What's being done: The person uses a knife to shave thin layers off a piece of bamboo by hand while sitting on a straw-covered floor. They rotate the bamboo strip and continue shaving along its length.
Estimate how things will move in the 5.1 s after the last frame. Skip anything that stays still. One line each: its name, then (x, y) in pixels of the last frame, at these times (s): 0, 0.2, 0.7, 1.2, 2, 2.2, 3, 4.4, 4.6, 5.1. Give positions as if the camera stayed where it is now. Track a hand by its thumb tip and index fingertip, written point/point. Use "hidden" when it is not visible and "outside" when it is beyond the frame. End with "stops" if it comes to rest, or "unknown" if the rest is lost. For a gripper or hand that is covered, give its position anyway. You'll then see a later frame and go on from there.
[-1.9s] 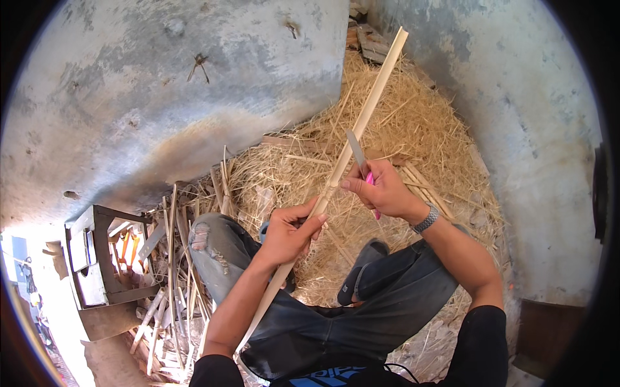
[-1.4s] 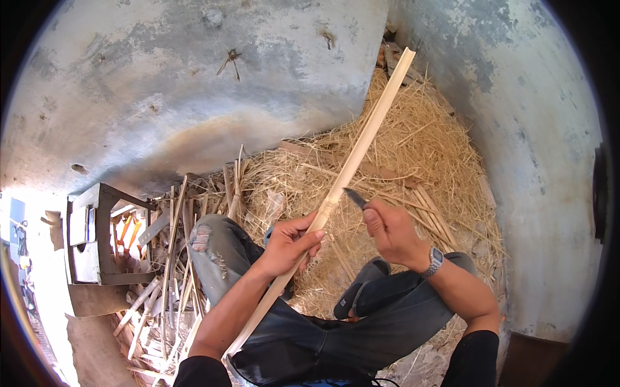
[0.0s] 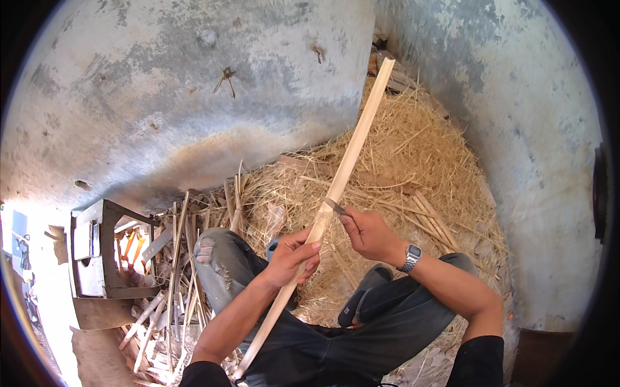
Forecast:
long bamboo strip: (325, 212) (327, 210) (329, 216) (326, 220) (332, 218) (338, 224) (342, 223) (313, 231) stops
knife with pink handle: (343, 212) (374, 192) (382, 181) (359, 201) (377, 190) (375, 201) (380, 193) (336, 236) (354, 201) (354, 206)
left hand: (319, 244)/(330, 227) (319, 241)/(328, 219) (321, 248)/(323, 222) (319, 248)/(322, 223) (323, 247)/(325, 224) (328, 253)/(329, 230) (326, 259)/(330, 234) (312, 248)/(313, 217) stops
right hand: (342, 223)/(346, 219) (363, 202)/(358, 208) (387, 184)/(385, 195) (364, 207)/(373, 219) (372, 197)/(375, 214) (357, 216)/(365, 217) (361, 208)/(368, 207) (343, 238)/(353, 246) (359, 208)/(363, 220) (360, 212)/(366, 222)

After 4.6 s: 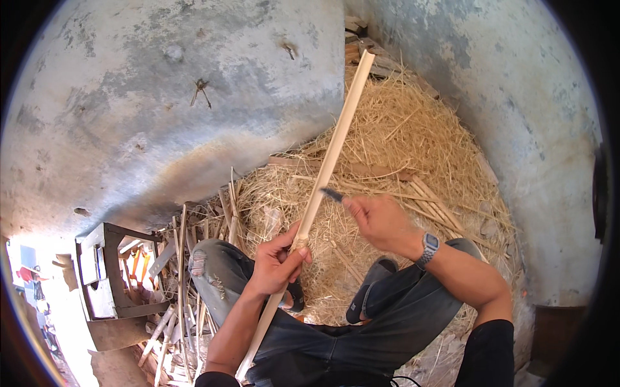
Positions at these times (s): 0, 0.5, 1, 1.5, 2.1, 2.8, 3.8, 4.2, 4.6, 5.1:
long bamboo strip: (303, 234) (305, 234) (324, 238) (311, 233) (310, 231) (320, 230) (321, 227) (330, 227) (341, 233) (351, 241)
knife with pink handle: (340, 197) (341, 203) (376, 152) (335, 202) (321, 230) (337, 226) (367, 182) (372, 172) (426, 131) (453, 127)
left hand: (304, 250)/(303, 221) (305, 250)/(305, 221) (306, 243)/(333, 248) (298, 237)/(323, 232) (299, 231)/(321, 222) (316, 238)/(319, 223) (305, 237)/(326, 227) (310, 241)/(330, 230) (316, 254)/(335, 241) (325, 263)/(343, 254)
right hand: (345, 205)/(353, 216) (347, 209)/(356, 218) (379, 159)/(385, 180) (342, 207)/(350, 222) (324, 235)/(343, 255) (324, 244)/(344, 248) (341, 214)/(361, 208) (346, 194)/(371, 189) (410, 129)/(414, 144) (444, 114)/(441, 131)

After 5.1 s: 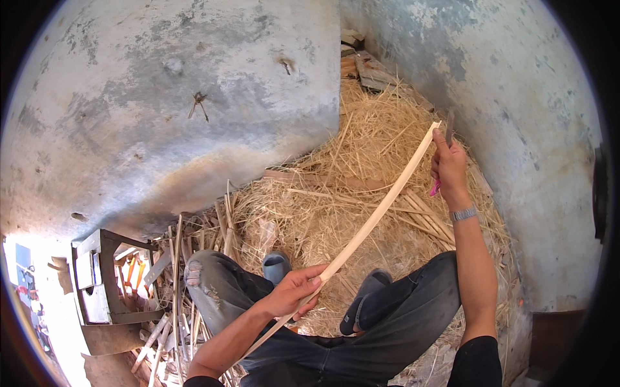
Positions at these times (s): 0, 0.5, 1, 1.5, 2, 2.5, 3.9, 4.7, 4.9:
long bamboo strip: (344, 255) (328, 251) (312, 249) (333, 258) (321, 254) (311, 245) (322, 262) (311, 258) (300, 254)
knife with pink handle: (447, 142) (411, 141) (370, 181) (431, 127) (404, 141) (373, 172) (408, 143) (384, 171) (330, 233)
left hand: (318, 276)/(336, 268) (307, 268)/(326, 262) (297, 259)/(318, 253) (309, 278)/(326, 268) (303, 271)/(319, 256) (296, 263)/(309, 248) (313, 294)/(322, 265) (306, 285)/(312, 255) (302, 275)/(306, 246)
right hand: (437, 130)/(434, 147) (418, 142)/(421, 167) (378, 184)/(379, 200) (435, 132)/(436, 159) (405, 148)/(408, 173) (367, 182)/(369, 199) (412, 147)/(418, 172) (386, 179)/(395, 199) (339, 234)/(351, 244)

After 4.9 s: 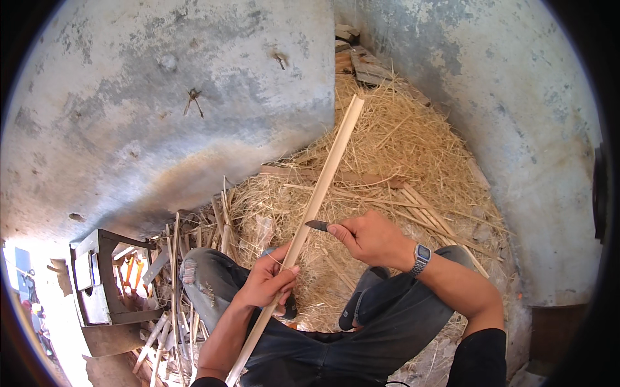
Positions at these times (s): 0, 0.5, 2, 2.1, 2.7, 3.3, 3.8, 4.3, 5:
long bamboo strip: (295, 248) (303, 251) (313, 251) (318, 249) (356, 216) (333, 198) (327, 190) (322, 196) (402, 169)
knife with pink handle: (325, 226) (380, 160) (365, 176) (376, 170) (443, 136) (459, 369) (455, 244) (353, 187) (445, 143)
left hand: (298, 270)/(302, 240) (301, 276)/(307, 247) (305, 272)/(314, 260) (305, 275)/(314, 263) (309, 282)/(315, 273) (298, 267)/(303, 258) (294, 267)/(300, 253) (295, 261)/(298, 243) (311, 280)/(316, 270)
right hand: (334, 227)/(347, 238) (384, 163)/(386, 182) (346, 189)/(356, 202) (356, 177)/(363, 192) (430, 127)/(431, 139) unknown

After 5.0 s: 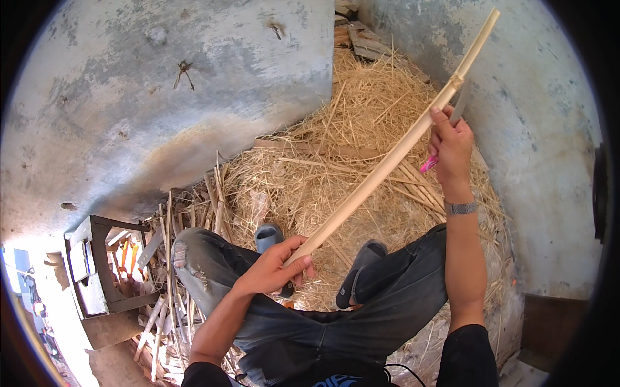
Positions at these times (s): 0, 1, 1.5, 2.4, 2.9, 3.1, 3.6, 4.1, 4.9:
long bamboo strip: (407, 143) (442, 155) (424, 204) (370, 203) (371, 197) (383, 203) (373, 202) (376, 195) (373, 214)
knife with pink handle: (452, 120) (442, 204) (410, 290) (351, 298) (367, 264) (399, 247) (361, 284) (365, 273) (361, 265)
left hand: (310, 258)/(315, 248) (324, 259)/(336, 263) (317, 300)/(330, 292) (329, 302)/(328, 306) (325, 303)/(320, 312) (316, 312)/(315, 321) (327, 303)/(324, 310) (326, 303)/(323, 309) (301, 316)/(303, 326)
right hand: (435, 108)/(433, 111) (450, 171)/(434, 163) (407, 291)/(398, 296) (346, 308)/(366, 310) (371, 267)/(388, 272) (395, 258)/(406, 267) (355, 295)/(375, 298) (357, 290)/(377, 288) (353, 283)/(373, 281)

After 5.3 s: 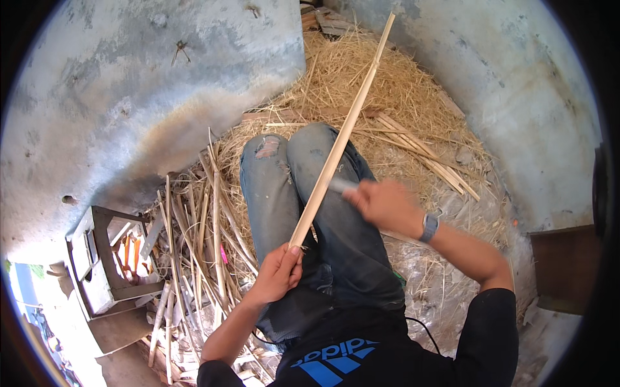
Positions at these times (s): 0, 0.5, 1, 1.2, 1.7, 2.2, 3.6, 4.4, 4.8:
long bamboo strip: (347, 129) (345, 133) (342, 136) (336, 139) (339, 137) (338, 134) (340, 125) (332, 128) (322, 129)
knife with pink handle: (347, 187) (344, 188) (350, 171) (352, 153) (351, 160) (387, 104) (375, 119) (352, 138) (355, 137)
left hand: (294, 247)/(299, 262) (277, 260)/(281, 274) (260, 271)/(265, 286) (257, 276)/(260, 293) (256, 279)/(259, 296) (250, 279)/(251, 297) (267, 258)/(264, 265) (266, 264)/(264, 270) (262, 269)/(260, 275)
right hand: (351, 188)/(369, 194) (351, 180)/(368, 189) (347, 177)/(367, 183) (355, 157)/(373, 167) (348, 169)/(367, 177) (386, 109)/(399, 125) (372, 129)/(383, 139) (357, 141)/(373, 154) (357, 147)/(373, 163)

